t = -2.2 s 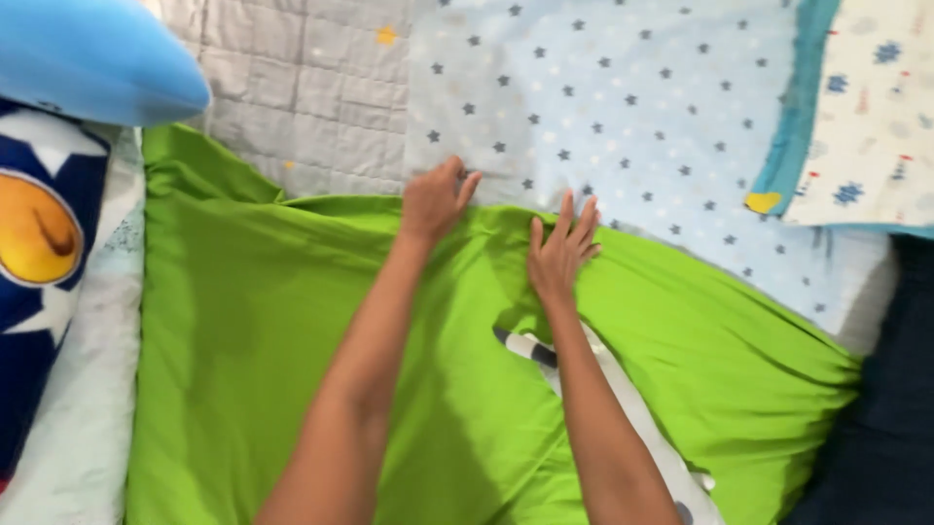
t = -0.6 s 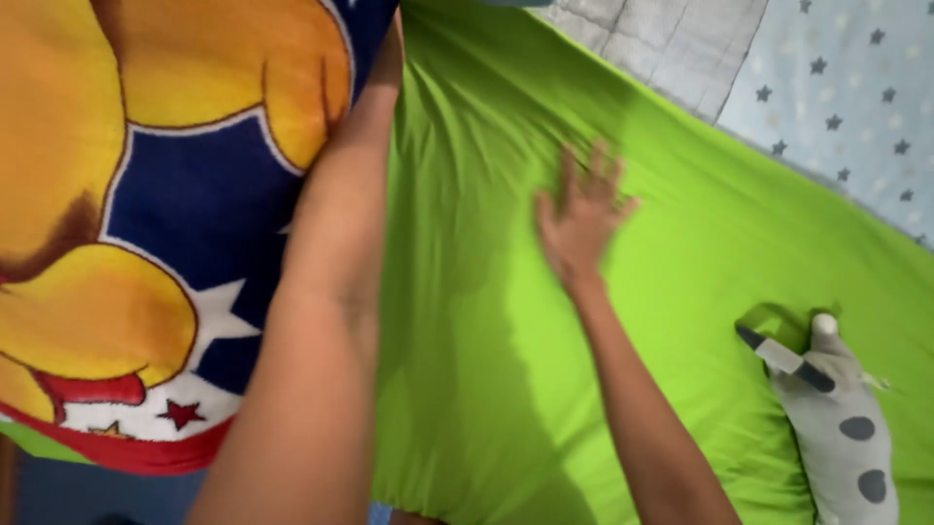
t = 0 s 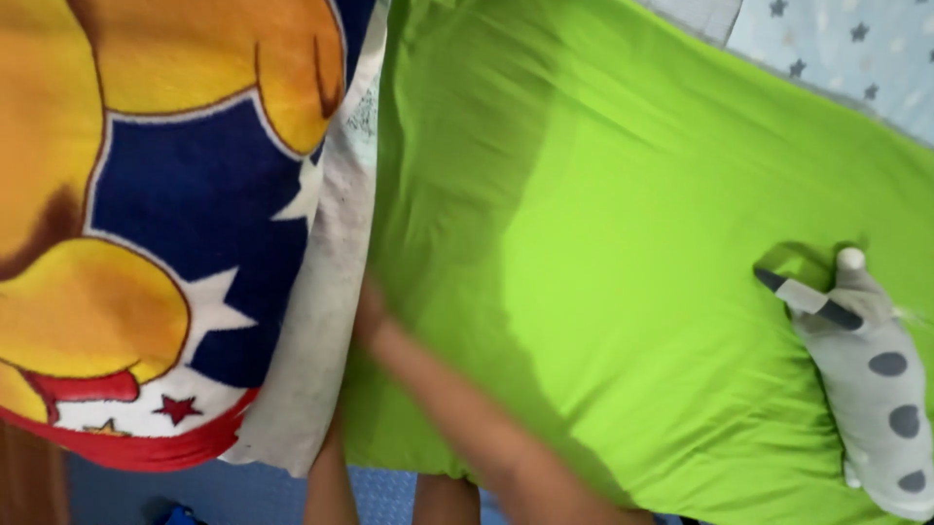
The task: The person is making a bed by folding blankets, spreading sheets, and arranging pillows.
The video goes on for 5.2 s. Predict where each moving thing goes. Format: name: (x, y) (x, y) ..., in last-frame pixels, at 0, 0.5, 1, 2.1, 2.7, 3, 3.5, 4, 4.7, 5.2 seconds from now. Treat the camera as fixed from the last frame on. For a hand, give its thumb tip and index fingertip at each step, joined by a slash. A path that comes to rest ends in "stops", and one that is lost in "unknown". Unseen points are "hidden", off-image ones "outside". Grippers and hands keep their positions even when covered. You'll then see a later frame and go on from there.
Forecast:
lime green bed sheet: (642, 277) (657, 321) (668, 304) outside outside stops
navy pillow with flanged edge: outside outside outside outside outside outside outside (820, 192) (624, 347) (624, 347)
left hand: (406, 220)/(376, 196) (440, 352)/(403, 327) (680, 478)/(706, 453) (881, 478)/(870, 457) outside outside outside outside outside outside
right hand: (343, 249)/(337, 213) (465, 357)/(447, 339) (765, 476)/(798, 457) outside outside outside outside outside outside outside

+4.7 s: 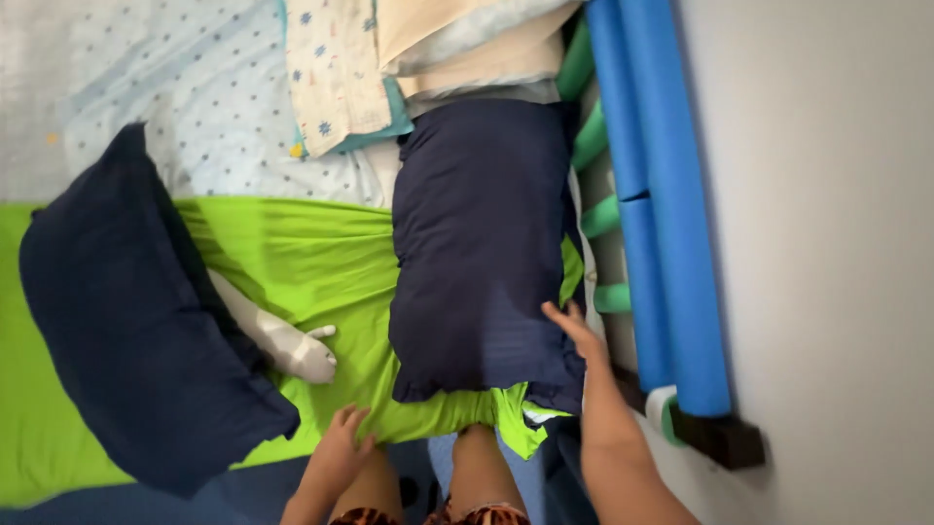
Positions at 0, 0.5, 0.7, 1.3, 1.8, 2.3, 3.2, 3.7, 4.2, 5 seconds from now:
lime green bed sheet: (299, 270) (299, 270) (299, 270) (299, 270) (299, 270) (375, 295) (423, 336) (421, 331) (419, 335) (404, 328)
plain navy pillow: (482, 248) (450, 278) (372, 345) (152, 348) (91, 343) (119, 361) (119, 361) (119, 361) (119, 361) hidden
left hand: (371, 438)/(364, 408) (335, 383)/(321, 371) (304, 407)/(332, 387) (98, 465)/(76, 445) (222, 444)/(203, 415) (449, 388)/(449, 369) (402, 235)/(404, 226) (418, 203)/(413, 200) (426, 206)/(424, 199) (567, 322)/(562, 303)
right hand: (545, 304)/(570, 299) (449, 297)/(469, 289) (323, 402)/(338, 383) (269, 469)/(270, 446) (413, 448)/(412, 428) (503, 416)/(503, 404) (547, 240)/(569, 228) (558, 228)/(567, 224) (585, 213)/(600, 208) (548, 264)/(551, 244)

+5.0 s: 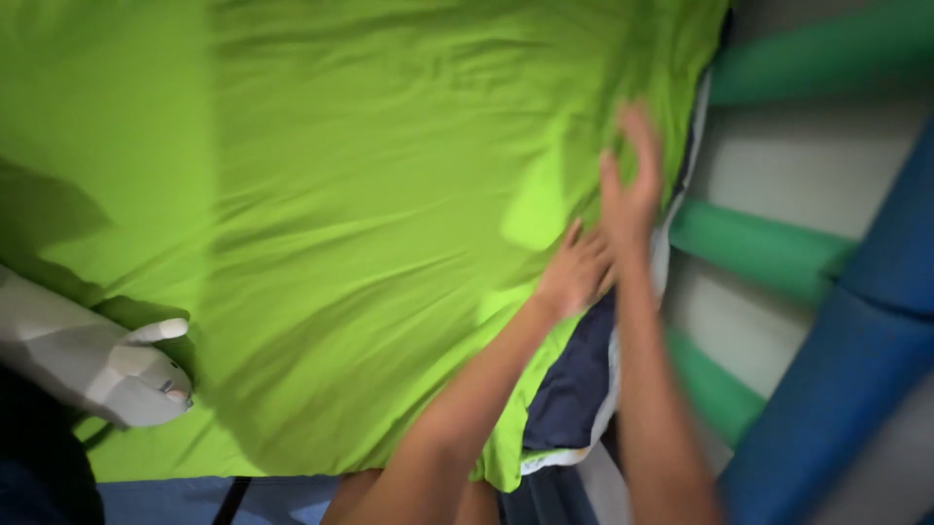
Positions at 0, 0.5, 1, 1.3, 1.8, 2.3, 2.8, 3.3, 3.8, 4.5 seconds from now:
lime green bed sheet: (336, 219) (390, 209) (455, 234) (396, 243) (406, 242) (320, 241) (264, 231) (281, 230) (374, 237) (391, 183)
left hand: (605, 265)/(608, 230) (572, 443)/(554, 388) (672, 467)/(665, 435) (662, 428)/(665, 393) (399, 244)/(358, 215) (339, 304)/(301, 283) (460, 33)/outside (353, 207)/(316, 172) (415, 323)/(369, 311) (324, 484)/(274, 511)
right hand: (607, 161)/(630, 121) (611, 389)/(636, 383) (692, 409)/(677, 413) (685, 437)/(678, 415) (505, 322)/(518, 279) (580, 193)/(600, 148) (541, 203)/(556, 161) (559, 195)/(576, 154) (523, 199)/(533, 157) (632, 299)/(642, 260)

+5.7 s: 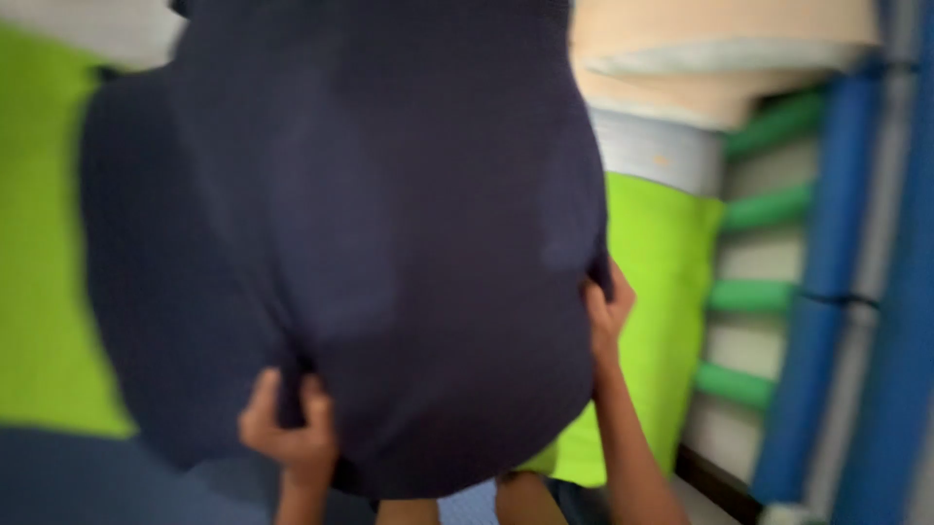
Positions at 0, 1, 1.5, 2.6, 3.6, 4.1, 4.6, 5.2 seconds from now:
navy pillow with flanged edge: (153, 277) (153, 277) (153, 277) (153, 277) (153, 277) (227, 279) (250, 253) (591, 236)
plain navy pillow: (401, 219) (701, 289) (713, 271) (702, 255) (668, 271) (628, 237) stops
left hand: (310, 384)/(269, 382) (701, 379)/(721, 346) (766, 213)/(782, 174) unknown
right hand: (589, 280)/(589, 260) (705, 396)/(744, 379) (725, 292)/(769, 273) (701, 288)/(735, 272) (705, 422)/(741, 408) (466, 358)/(465, 343) (275, 282)/(300, 243) (805, 354)/(800, 344)

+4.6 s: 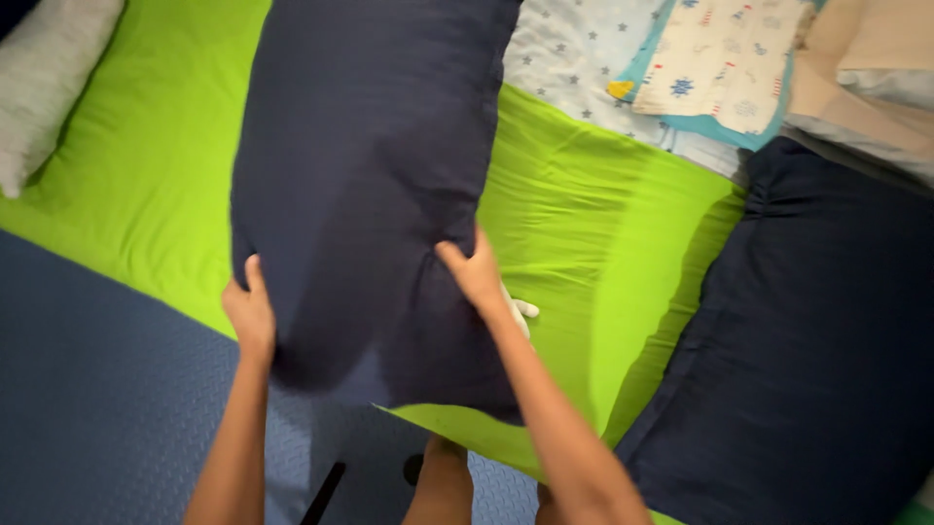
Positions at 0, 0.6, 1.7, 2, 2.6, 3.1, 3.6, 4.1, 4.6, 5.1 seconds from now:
lime green bed sheet: (555, 248) (555, 248) (555, 248) (555, 248) (555, 248) (555, 248) (555, 248) (364, 218) (357, 280) (398, 347)
navy pillow with flanged edge: (372, 190) (773, 336) (819, 400) (801, 385) (814, 345) stops
long gray spotted plush cat: (518, 315) (518, 315) (518, 315) (518, 315) (426, 275) (481, 151) (451, 136) stops
left hand: (250, 254)/(243, 264) (579, 414)/(548, 406) (762, 422)/(722, 381) (721, 426)/(670, 387) (453, 300)/(386, 298) (499, 176)/(489, 164) (513, 128)/(515, 122) (490, 163)/(493, 135) (268, 394)/(227, 397) (480, 427)/(472, 391)
right hand: (440, 240)/(468, 212) outside outside (895, 418)/outside (561, 443)/(573, 387) (527, 268)/(565, 231) (555, 215)/(573, 188) (530, 201)/(559, 177) (371, 356)/(377, 319) (464, 515)/(457, 485)

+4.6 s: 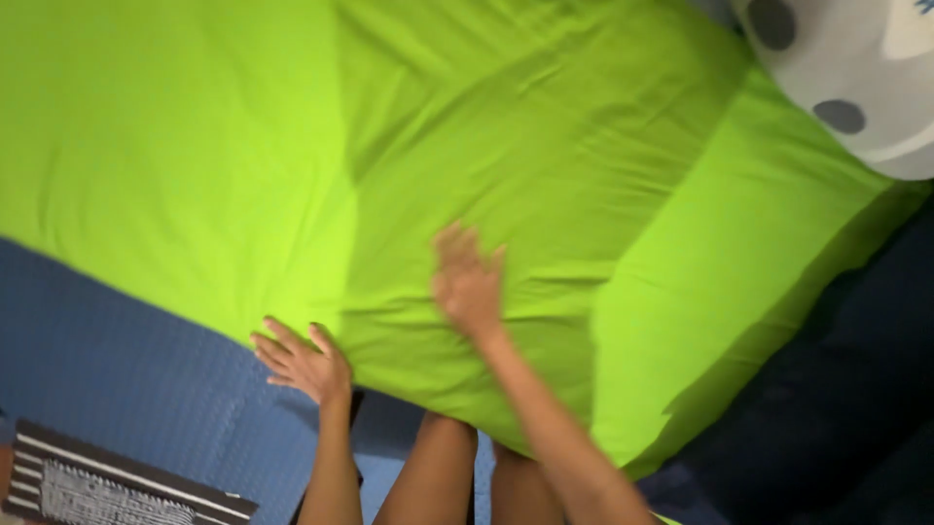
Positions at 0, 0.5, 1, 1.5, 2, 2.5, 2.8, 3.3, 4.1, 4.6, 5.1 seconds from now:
lime green bed sheet: (409, 175) (459, 223) (455, 186) (419, 171) (401, 153) (378, 155) (368, 151) (373, 160) (383, 159) (420, 135) (425, 126)
left hand: (315, 317)/(268, 319) (563, 358)/(560, 323) (394, 379)/(349, 375) (331, 173)/(291, 141) (295, 88)/(277, 34) outside outside outside outside (40, 191)/(16, 203) (293, 331)/(291, 325)
right hand: (437, 279)/(443, 235) (534, 429)/(527, 402) (549, 429)/(546, 400) (567, 200)/(599, 165) (494, 20)/(547, 17) (576, 20)/(615, 23) (572, 18)/(576, 27) outside outside outside (318, 362)/(295, 347)

